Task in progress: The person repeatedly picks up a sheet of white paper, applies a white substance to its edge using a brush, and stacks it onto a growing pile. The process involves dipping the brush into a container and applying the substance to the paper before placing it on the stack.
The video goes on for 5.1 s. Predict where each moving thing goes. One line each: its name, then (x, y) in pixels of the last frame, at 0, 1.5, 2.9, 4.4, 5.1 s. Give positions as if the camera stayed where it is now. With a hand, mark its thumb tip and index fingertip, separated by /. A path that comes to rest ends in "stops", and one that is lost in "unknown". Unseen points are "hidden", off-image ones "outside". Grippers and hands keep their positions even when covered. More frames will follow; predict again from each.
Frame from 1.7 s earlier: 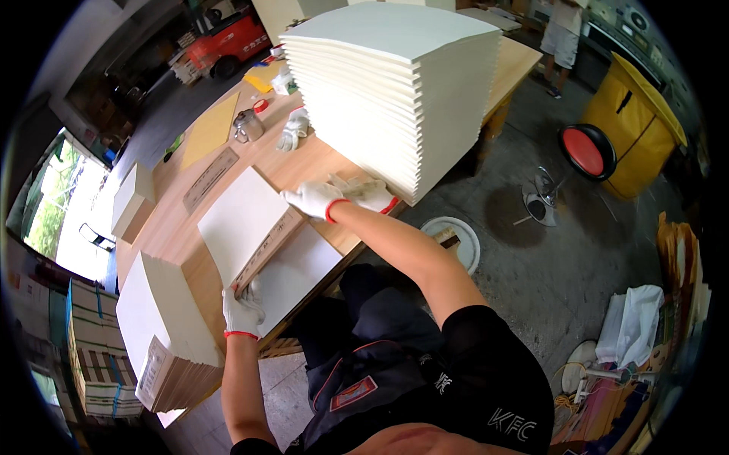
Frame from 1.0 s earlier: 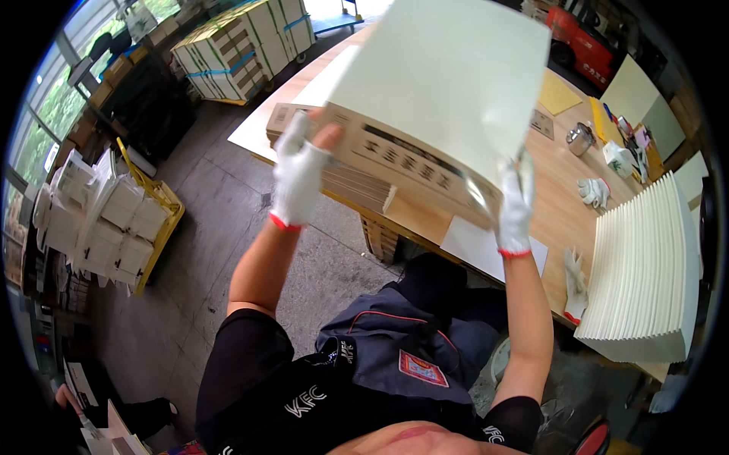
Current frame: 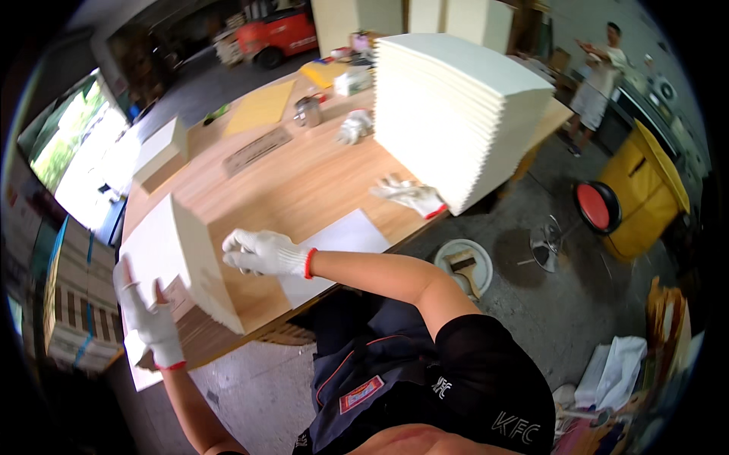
wide wooden glue brush: (464, 267) (464, 267) (467, 276) (488, 267) (494, 261)
round white bucket lid: (464, 268) (464, 268) (474, 344) (466, 338) (465, 338)
left hand: (153, 285)/(125, 262) (490, 96)/(478, 77) (460, 324)/(459, 313) (451, 323)/(445, 314) (450, 322)/(444, 310)
right hand: (228, 261)/(235, 256) (514, 162)/(505, 154) (472, 285)/(472, 283) (502, 293)/(499, 285) (505, 291)/(504, 280)

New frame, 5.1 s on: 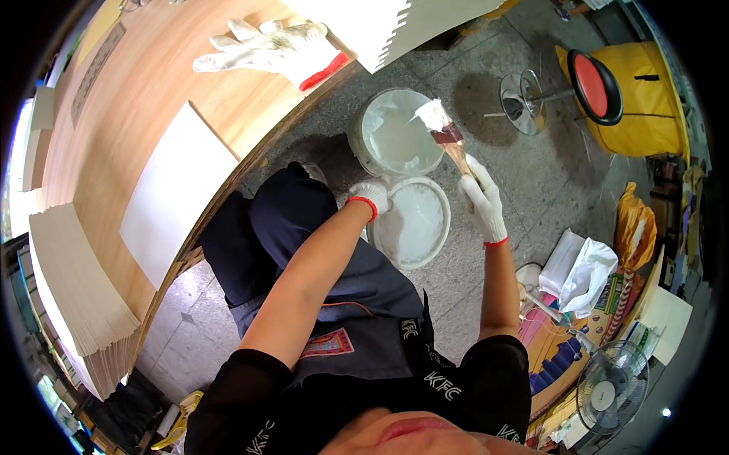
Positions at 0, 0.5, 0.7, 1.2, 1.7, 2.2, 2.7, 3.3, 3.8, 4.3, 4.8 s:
wide wooden glue brush: (448, 135) (445, 134) (443, 136) (430, 133) (455, 138) (590, 40) outside outside outside outside (320, 44)
round white bucket lid: (410, 223) (411, 223) (411, 223) (407, 222) (403, 139) (539, 169) stops
left hand: (388, 205)/(380, 185) (387, 205)/(379, 187) (387, 204)/(380, 186) (386, 202)/(380, 182) (368, 142)/(355, 127) (436, 12)/(475, 9) unknown
right hand: (464, 179)/(464, 159) (464, 171)/(458, 157) (465, 168)/(451, 166) (447, 172)/(435, 173) (469, 178)/(453, 166) (565, 96)/(580, 67) (542, 17)/outside outside outside outside (342, 144)/(398, 64)

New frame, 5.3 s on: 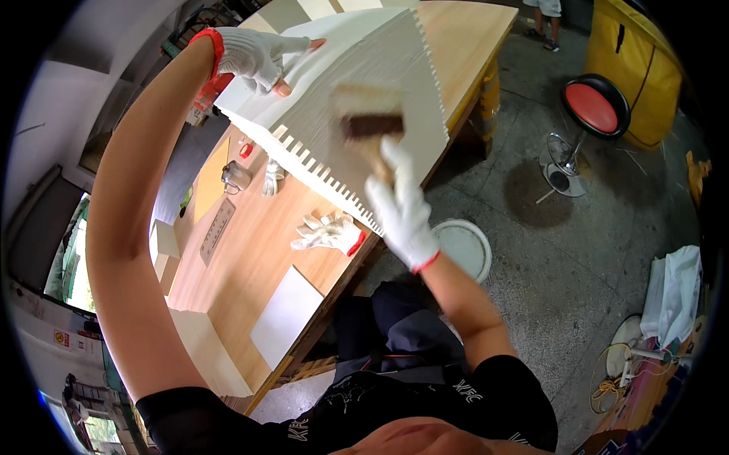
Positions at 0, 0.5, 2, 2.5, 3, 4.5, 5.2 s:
wide wooden glue brush: (371, 127) (410, 51) (409, 66) (418, 80) (415, 76) (359, 204) (433, 98)
right hand: (372, 188)/(385, 151) (407, 104)/(421, 78) (408, 116)/(419, 87) (412, 128)/(421, 105) (413, 128)/(420, 99) (375, 247)/(371, 217) (444, 152)/(443, 117)

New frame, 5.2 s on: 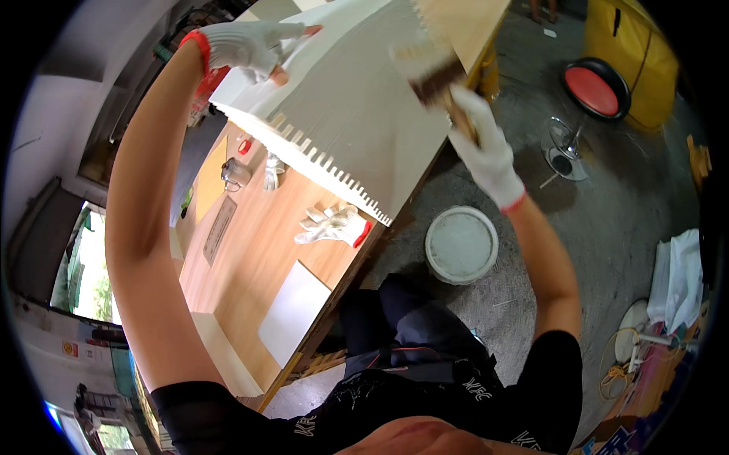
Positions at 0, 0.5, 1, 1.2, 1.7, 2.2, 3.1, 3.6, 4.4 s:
wide wooden glue brush: (437, 81) (438, 44) (419, 45) (404, 152) (413, 153) (412, 172) (389, 137) (488, 22) (411, 41)
left hand: (274, 84)/(316, 32) (273, 92)/(312, 30) (275, 87)/(311, 30) (283, 80)/(320, 28) (290, 81)/(318, 29) (285, 80)/(313, 33) (285, 84)/(311, 35) (288, 82)/(313, 33) (290, 79)/(318, 30)
right hand: (451, 136)/(449, 100) (453, 102)/(456, 66) (431, 117)/(434, 81) (416, 188)/(419, 156) (432, 188)/(427, 156) (443, 205)/(423, 186) (466, 117)/(418, 128) (518, 64)/(498, 33) (442, 98)/(441, 50)

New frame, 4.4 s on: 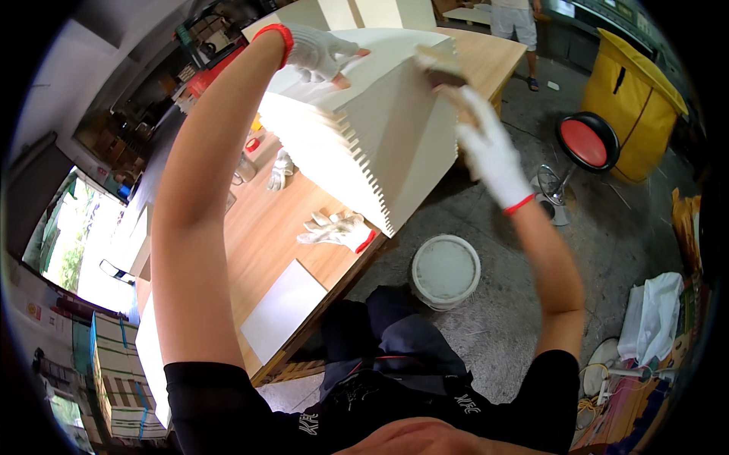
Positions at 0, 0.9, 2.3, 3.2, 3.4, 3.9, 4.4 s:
wide wooden glue brush: (445, 78) (411, 193) (402, 188) (444, 271) (446, 271) (444, 285) (444, 285)
unbound white paper pad: (359, 64) (359, 64) (359, 64) (337, 64) (338, 60) (345, 50) (330, 43)
left hand: (339, 87)/(368, 50) (339, 85)/(365, 52) (340, 82)/(363, 52) (296, 114)/(301, 107) (289, 116)/(303, 97) (290, 53)/(316, 75) (300, 76)/(308, 67)
right hand: (464, 130)/(470, 91) (408, 240)/(419, 203) (414, 229)/(417, 197) (447, 293)/(454, 273) (449, 307)/(455, 289) (436, 323)/(439, 312) (446, 314)/(446, 302)

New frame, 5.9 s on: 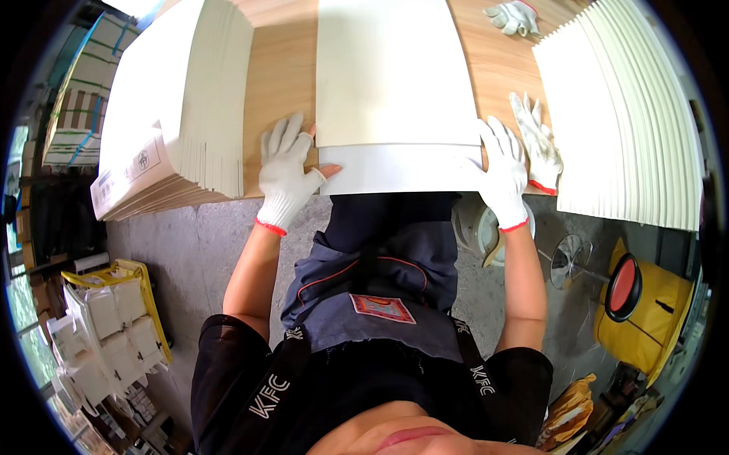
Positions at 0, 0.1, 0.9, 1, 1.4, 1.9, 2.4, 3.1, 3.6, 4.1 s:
unbound white paper pad: (394, 71) (391, 71) (392, 75) (392, 74) (392, 73) (397, 79) (393, 58) (399, 56) (400, 51) (408, 55)
white cover sheet with brown printed reverse: (399, 168) (397, 169) (397, 172) (398, 172) (398, 171) (407, 164) (405, 126) (393, 126) (386, 130) (414, 127)
loose white glove with red cuff: (538, 146) (538, 146) (538, 146) (538, 146) (538, 146) (538, 146) (538, 146) (538, 146) (452, 132) (297, 153)
left hand: (334, 168)/(307, 132) (332, 169)/(308, 135) (329, 173)/(308, 141) (329, 173)/(309, 140) (329, 171)/(305, 132) (342, 180)/(360, 141) (347, 129)/(336, 119) (349, 123)/(397, 111) (373, 126)/(417, 113) (369, 127)/(424, 124)
right hand: (460, 159)/(480, 125) (460, 159)/(479, 125) (461, 164)/(481, 128) (461, 163)/(481, 127) (462, 162)/(482, 126) (470, 154)/(486, 123) (429, 112)/(436, 99) (423, 115)/(441, 111) (477, 142)/(474, 131) (317, 143)/(322, 139)

